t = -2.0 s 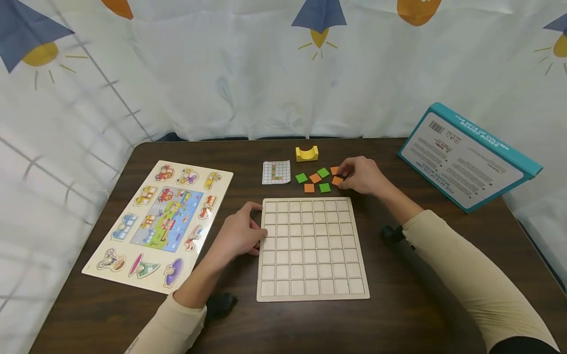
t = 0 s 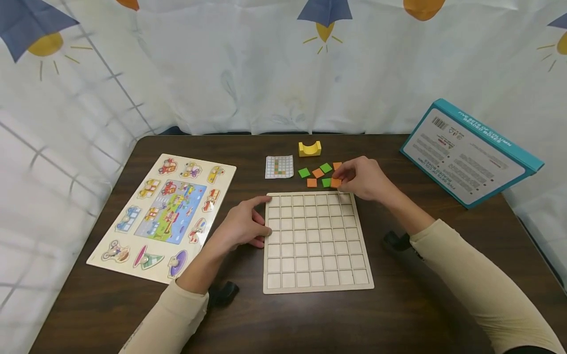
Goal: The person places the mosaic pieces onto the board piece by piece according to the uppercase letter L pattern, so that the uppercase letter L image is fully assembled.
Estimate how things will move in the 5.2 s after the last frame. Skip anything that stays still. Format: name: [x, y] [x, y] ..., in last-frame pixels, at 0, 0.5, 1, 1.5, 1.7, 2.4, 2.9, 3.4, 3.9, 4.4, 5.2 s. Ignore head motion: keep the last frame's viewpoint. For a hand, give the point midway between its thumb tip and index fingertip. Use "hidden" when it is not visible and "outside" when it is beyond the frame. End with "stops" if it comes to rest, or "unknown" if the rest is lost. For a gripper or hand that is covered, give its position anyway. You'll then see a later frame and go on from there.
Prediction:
orange square tile: [336, 183] [330, 189] [321, 200] [307, 208] [304, 209] [300, 210] stops
right hand: [330, 184] [322, 193] [312, 203] [299, 210] [296, 211] [291, 213] [290, 214] [290, 214] [292, 209] [304, 192] [320, 180]

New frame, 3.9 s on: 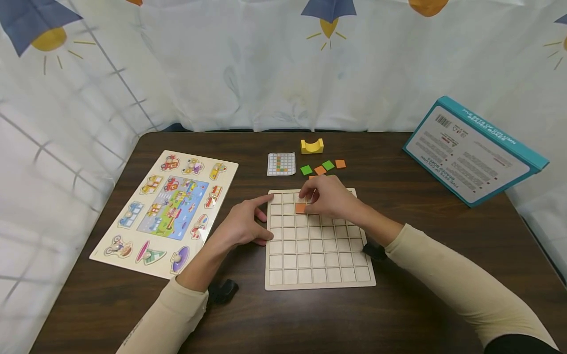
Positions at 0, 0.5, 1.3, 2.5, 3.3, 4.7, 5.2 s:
green square tile: [328, 179] [328, 179] [328, 179] [329, 180] [330, 178] [322, 192] [313, 202]
right hand: [294, 206] [307, 190] [323, 178] [322, 181] [324, 179] [315, 195] [305, 205]

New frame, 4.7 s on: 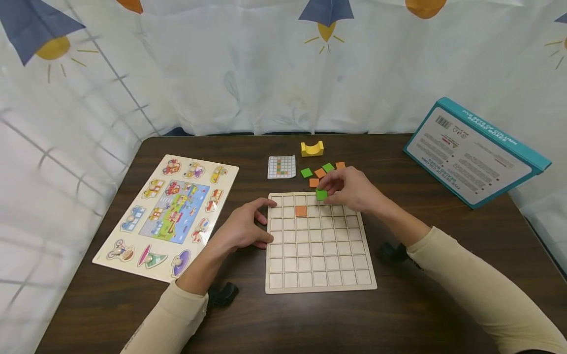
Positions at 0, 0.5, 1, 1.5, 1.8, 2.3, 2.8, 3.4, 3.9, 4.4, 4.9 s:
green square tile: [322, 195] [312, 205] [305, 215] stops
left hand: [266, 224] [265, 223] [265, 222] [265, 221] [264, 222] [263, 217] [265, 216] [266, 216] [266, 213] stops
right hand: [314, 197] [305, 208] [297, 220] [294, 224] [293, 224] [293, 221] [295, 220] [293, 220] [294, 219] [300, 210] [307, 199]

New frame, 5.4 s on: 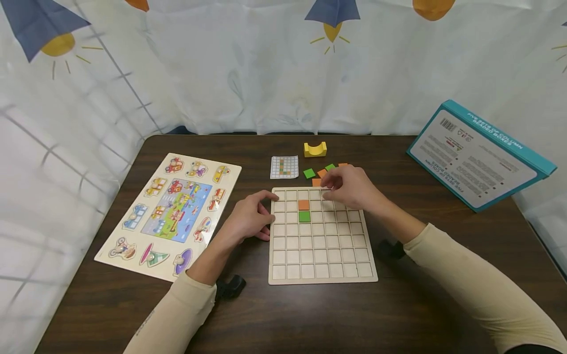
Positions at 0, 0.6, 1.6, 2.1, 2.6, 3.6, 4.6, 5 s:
orange square tile: [343, 165] [343, 165] [343, 165] [343, 168] [343, 168] [344, 170] [341, 178] [334, 186]
right hand: [316, 193] [320, 189] [335, 174] [336, 168] [337, 167] [338, 170] [334, 178] [328, 188]

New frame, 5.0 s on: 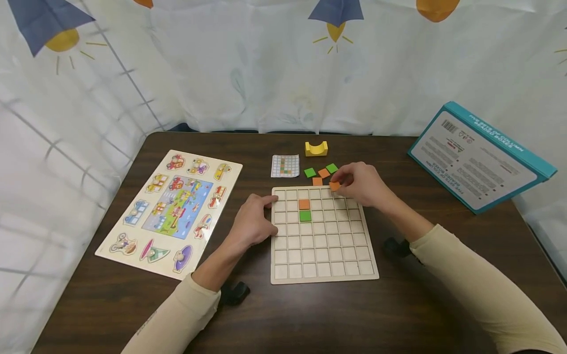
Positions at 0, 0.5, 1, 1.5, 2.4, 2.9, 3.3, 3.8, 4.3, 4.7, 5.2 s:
orange square tile: [335, 186] [327, 201] [320, 212] [311, 222] [307, 227] stops
right hand: [328, 188] [319, 204] [311, 216] [304, 227] [299, 232] [299, 231] [298, 231] [300, 227] [305, 216] [312, 203] [320, 185]

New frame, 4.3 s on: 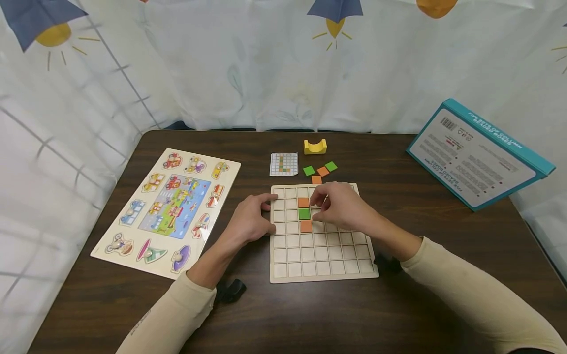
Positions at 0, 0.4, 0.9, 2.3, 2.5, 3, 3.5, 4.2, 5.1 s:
green square tile: [331, 166] [331, 166] hidden [332, 168] [333, 170] [332, 180] [323, 205] [313, 226] [307, 239]
right hand: [304, 215] [312, 202] [320, 183] [326, 169] [326, 170] [326, 182] [316, 208] [306, 232] [301, 244]

